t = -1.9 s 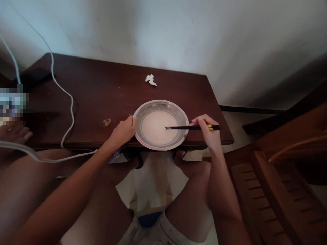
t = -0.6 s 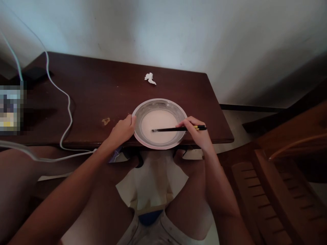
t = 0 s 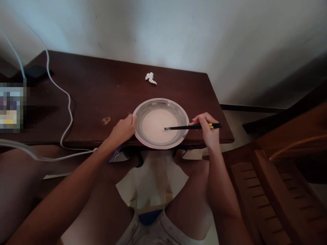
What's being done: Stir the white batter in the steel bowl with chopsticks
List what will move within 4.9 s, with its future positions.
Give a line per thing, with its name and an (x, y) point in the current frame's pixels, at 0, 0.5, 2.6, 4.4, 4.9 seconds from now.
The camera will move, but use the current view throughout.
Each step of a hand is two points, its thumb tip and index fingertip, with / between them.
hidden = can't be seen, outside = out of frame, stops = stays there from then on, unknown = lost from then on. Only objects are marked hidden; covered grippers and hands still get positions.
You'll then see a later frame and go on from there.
black chopsticks with gold bands: (193, 127) (181, 129) (188, 124) (189, 128) (181, 126)
right hand: (197, 114)/(191, 121) (187, 119)/(182, 126) (191, 117)/(186, 124) (192, 117)/(188, 124) (188, 119)/(184, 126)

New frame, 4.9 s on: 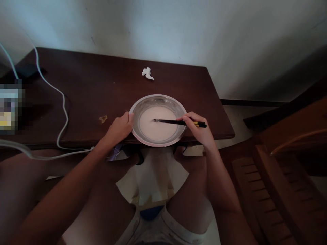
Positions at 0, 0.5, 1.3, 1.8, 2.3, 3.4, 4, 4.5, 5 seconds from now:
black chopsticks with gold bands: (180, 122) (190, 121) (190, 125) (181, 126) (185, 121) (182, 122) (190, 126) (180, 123) (189, 121)
right hand: (186, 116)/(182, 122) (193, 112)/(189, 120) (192, 112)/(187, 120) (186, 116)/(182, 123) (189, 114)/(186, 120) (187, 116)/(183, 122) (194, 112)/(191, 120) (186, 116)/(182, 121) (192, 112)/(189, 118)

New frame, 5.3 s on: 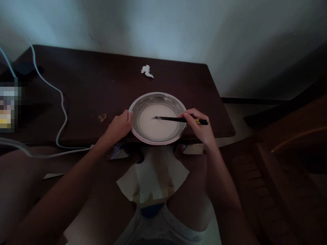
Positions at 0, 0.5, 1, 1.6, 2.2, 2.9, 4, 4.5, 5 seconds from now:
black chopsticks with gold bands: (181, 120) (192, 119) (187, 124) (188, 119) (183, 123) (189, 123) (194, 121) (188, 123) (181, 121)
right hand: (186, 113)/(183, 119) (195, 109)/(191, 116) (192, 111)/(188, 118) (191, 110)/(187, 116) (188, 112)/(184, 118) (194, 109)/(190, 116) (198, 107)/(193, 116) (192, 110)/(188, 118) (187, 113)/(184, 118)

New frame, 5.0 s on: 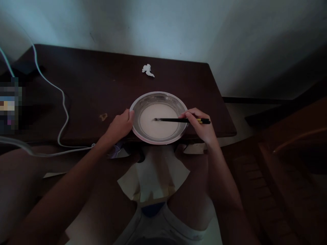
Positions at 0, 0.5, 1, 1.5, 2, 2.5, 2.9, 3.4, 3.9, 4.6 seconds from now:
black chopsticks with gold bands: (182, 120) (192, 119) (189, 123) (181, 120) (190, 118) (194, 121) (194, 121) (187, 123) (182, 121) (186, 123)
right hand: (188, 113)/(185, 117) (195, 109)/(191, 116) (192, 110)/(189, 117) (186, 114)/(183, 120) (193, 109)/(189, 116) (199, 107)/(195, 115) (198, 107)/(195, 116) (192, 110)/(188, 119) (187, 112)/(184, 117) (191, 111)/(188, 118)

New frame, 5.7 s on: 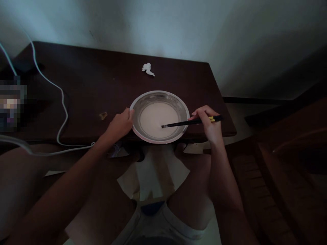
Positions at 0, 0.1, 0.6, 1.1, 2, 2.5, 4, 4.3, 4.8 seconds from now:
black chopsticks with gold bands: (192, 122) (182, 122) (190, 117) (194, 121) (186, 122) (186, 118) (182, 122) (192, 124) (182, 121)
right hand: (196, 107)/(192, 116) (188, 112)/(185, 118) (193, 108)/(189, 116) (198, 106)/(194, 115) (192, 110)/(188, 117) (190, 112)/(186, 117) (187, 113)/(185, 118) (196, 109)/(193, 116) (187, 114)/(184, 119)

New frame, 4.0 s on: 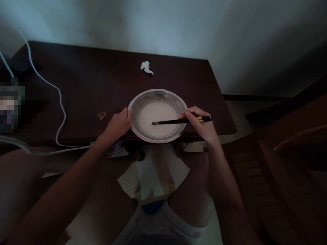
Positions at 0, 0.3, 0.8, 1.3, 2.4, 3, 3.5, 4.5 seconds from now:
black chopsticks with gold bands: (182, 121) (191, 122) (181, 120) (190, 117) (182, 118) (192, 122) (181, 121) (193, 120)
right hand: (187, 111)/(184, 116) (195, 107)/(192, 114) (186, 112)/(183, 117) (193, 107)/(190, 115) (186, 112)/(183, 117) (195, 106)/(191, 114) (186, 112)/(183, 117) (196, 106)/(192, 114)

